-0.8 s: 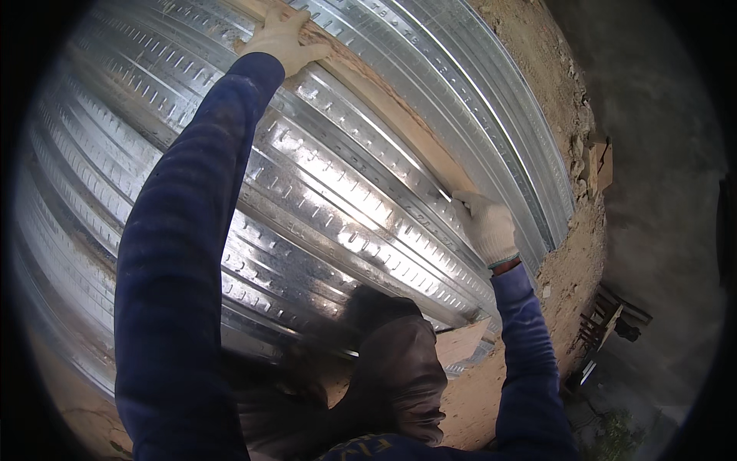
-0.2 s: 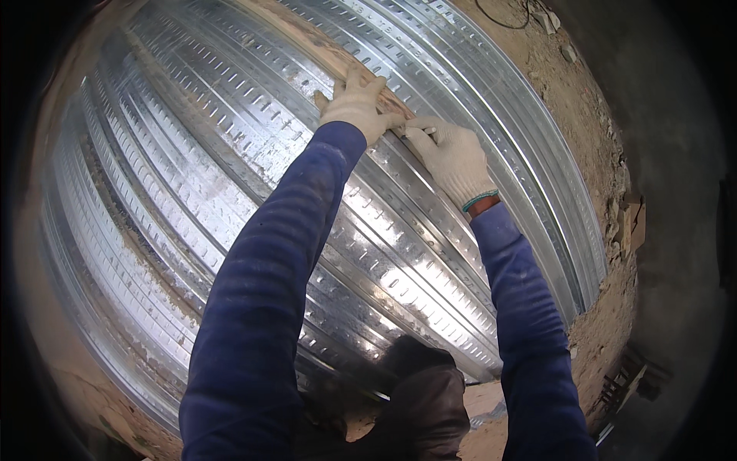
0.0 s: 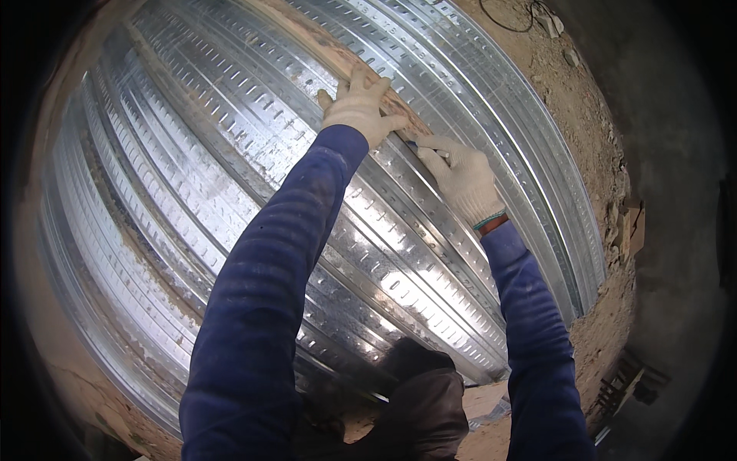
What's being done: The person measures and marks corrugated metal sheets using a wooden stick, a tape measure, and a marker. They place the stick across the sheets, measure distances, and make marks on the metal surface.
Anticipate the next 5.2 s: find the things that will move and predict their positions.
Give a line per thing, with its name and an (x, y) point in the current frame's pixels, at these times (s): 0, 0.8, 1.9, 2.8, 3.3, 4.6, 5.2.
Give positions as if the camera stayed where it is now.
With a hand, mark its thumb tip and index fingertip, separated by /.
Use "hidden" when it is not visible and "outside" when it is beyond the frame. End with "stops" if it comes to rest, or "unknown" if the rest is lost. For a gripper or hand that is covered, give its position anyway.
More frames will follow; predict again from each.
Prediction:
blue marker pen: (424, 149) hidden (441, 117) (299, 32) (283, 24) (411, 146) (497, 263)
left hand: (402, 120)/(383, 80) (405, 122)/(388, 82) (335, 57)/(270, 66) (332, 66)/(274, 68) (336, 55)/(271, 67) (335, 49)/(270, 49) (331, 48)/(267, 50)
right hand: (423, 152)/(423, 143) (645, 32)/(664, 42) (429, 122)/(433, 111) (294, 34)/(302, 31) (279, 24)/(283, 20) (417, 157)/(417, 147) (497, 265)/(496, 255)

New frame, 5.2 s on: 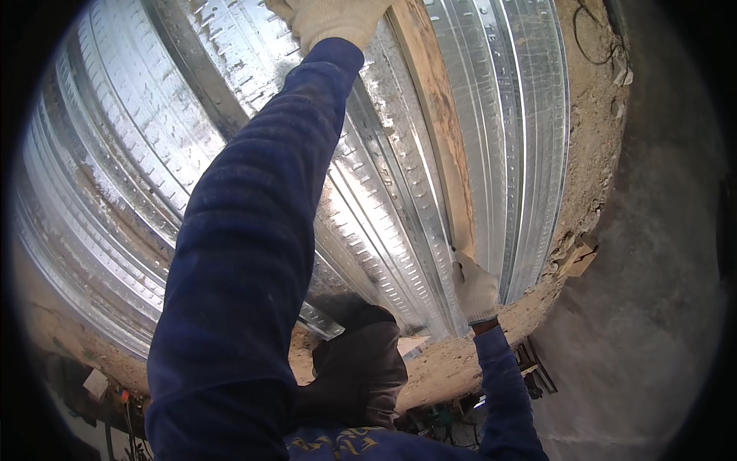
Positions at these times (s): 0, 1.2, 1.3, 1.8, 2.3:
blue marker pen: (457, 263) hidden hidden hidden outside
left hand: outside (407, 9)/outside (410, 9)/outside (407, 15)/outside (404, 11)/outside

